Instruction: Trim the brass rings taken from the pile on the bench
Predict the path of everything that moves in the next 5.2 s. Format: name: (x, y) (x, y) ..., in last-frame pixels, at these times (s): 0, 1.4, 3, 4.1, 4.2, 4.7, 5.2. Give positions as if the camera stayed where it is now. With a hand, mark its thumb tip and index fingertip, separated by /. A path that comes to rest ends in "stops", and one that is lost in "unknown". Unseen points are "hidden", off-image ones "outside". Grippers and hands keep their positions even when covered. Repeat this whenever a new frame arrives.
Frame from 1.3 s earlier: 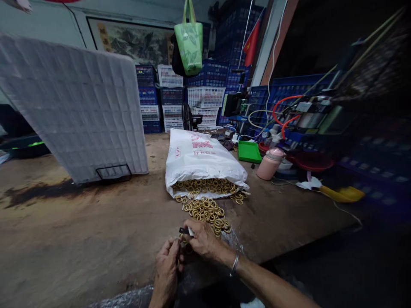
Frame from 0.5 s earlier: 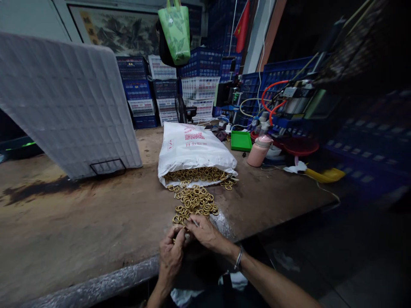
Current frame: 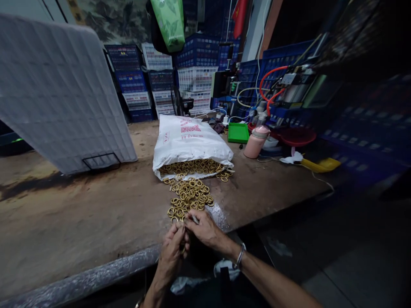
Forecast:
small trimming knife: (194, 219) (192, 229) (169, 176) hidden hidden hidden (229, 222)
small bunch of brass rings: (182, 226) (189, 233) hidden hidden hidden hidden hidden
left hand: (185, 225)/(185, 232) (190, 233)/(189, 241) unknown
right hand: (184, 220)/(188, 227) (200, 231)/(194, 231) (170, 178)/(169, 180) unknown

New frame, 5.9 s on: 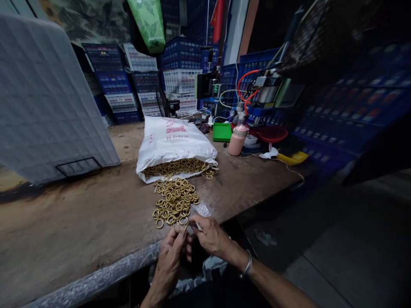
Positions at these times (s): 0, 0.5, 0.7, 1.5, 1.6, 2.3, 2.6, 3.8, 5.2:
small trimming knife: (196, 225) (190, 230) (194, 218) (184, 205) (190, 200) (185, 209) (185, 207) (187, 202) (184, 207)
small bunch of brass rings: (186, 228) (183, 230) (191, 242) (170, 239) (170, 219) (174, 214) hidden (163, 219) (170, 210)
left hand: (185, 230)/(186, 235) (183, 231)/(185, 238) (188, 240)/(192, 251) (172, 224)/(173, 227) (173, 215)/(171, 212) (176, 217)/(177, 215) unknown
right hand: (194, 227)/(189, 228) (197, 235)/(186, 232) (201, 224)/(193, 218) (183, 207)/(180, 207) (182, 202)/(183, 207) (176, 210)/(180, 215) (178, 206)/(181, 214) (192, 206)/(187, 203) (173, 206)/(177, 207)

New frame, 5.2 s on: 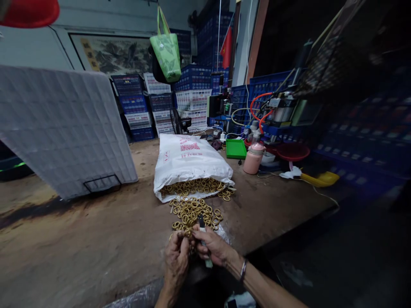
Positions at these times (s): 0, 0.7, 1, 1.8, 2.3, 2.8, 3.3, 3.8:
small trimming knife: (204, 234) (195, 234) (200, 228) (197, 230) (196, 228) (191, 240) (197, 216) (192, 195)
small bunch of brass rings: (189, 236) (189, 239) (190, 235) (187, 238) (186, 239) (186, 243) (181, 267) (169, 258)
left hand: (189, 236)/(188, 237) (188, 234)/(191, 237) (189, 233)/(190, 238) (188, 237)/(189, 242) (185, 239)/(186, 242) (183, 238)/(184, 242) (183, 243)/(185, 248) (172, 241)/(174, 236)
right hand: (193, 233)/(196, 233) (193, 236)/(189, 238) (192, 229)/(194, 232) (188, 232)/(191, 236) (188, 230)/(189, 237) (198, 246)/(190, 243) (203, 220)/(198, 217) (193, 197)/(193, 196)

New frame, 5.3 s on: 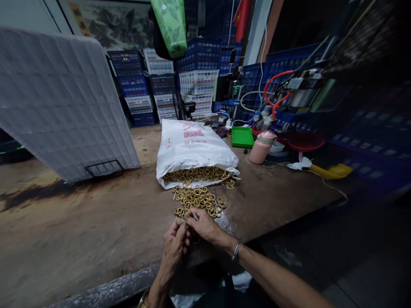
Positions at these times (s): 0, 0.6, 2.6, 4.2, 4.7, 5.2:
small trimming knife: (193, 216) (190, 224) (215, 214) (202, 189) (190, 183) (190, 195)
right hand: (186, 218)/(188, 223) (194, 227)/(190, 228) (221, 220)/(216, 213) (206, 194)/(202, 189) (189, 186)/(190, 183) (188, 197)/(186, 195)

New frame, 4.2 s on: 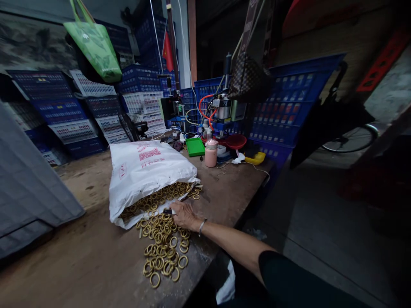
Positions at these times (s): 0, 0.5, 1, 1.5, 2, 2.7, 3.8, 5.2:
small trimming knife: (170, 211) (155, 210) (157, 225) (165, 255) (171, 251) (171, 249) (158, 238) (151, 251)
small bunch of brass rings: hidden hidden hidden (154, 266) (162, 265) (161, 270) (157, 280) (138, 265)
right hand: (175, 215)/(170, 212) (156, 213)/(157, 210) (155, 229)/(152, 227) (160, 262)/(158, 261) (160, 260)/(163, 262) (163, 255)/(163, 261) (168, 238)/(161, 237) (137, 257)/(141, 265)

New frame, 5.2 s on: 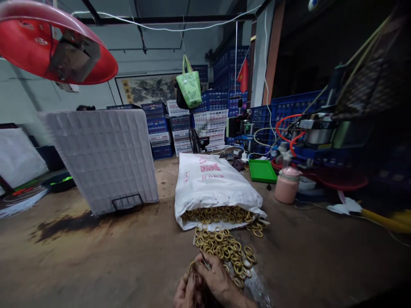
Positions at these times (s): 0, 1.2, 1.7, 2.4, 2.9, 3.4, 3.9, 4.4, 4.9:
small trimming knife: (205, 263) (212, 268) (209, 279) (203, 292) (202, 295) (201, 241) (195, 232) (196, 251) (208, 274)
small bunch of brass rings: (192, 268) (203, 286) (201, 291) (196, 296) (195, 301) outside outside outside (200, 294)
left hand: (196, 273)/(197, 279) (201, 292)/(202, 284) (201, 295)/(203, 291) (195, 293)/(195, 298) (195, 298)/(195, 305) (186, 298)/(191, 307) (179, 296)/(179, 302) (183, 277)/(180, 270) (199, 290)/(202, 293)
right hand: (194, 260)/(195, 270) (204, 275)/(209, 290) (201, 278)/(208, 293) (213, 300)/(202, 295) (211, 302)/(200, 296) (207, 247)/(204, 241) (197, 234)/(198, 233) (196, 256)/(196, 258) (202, 280)/(206, 293)

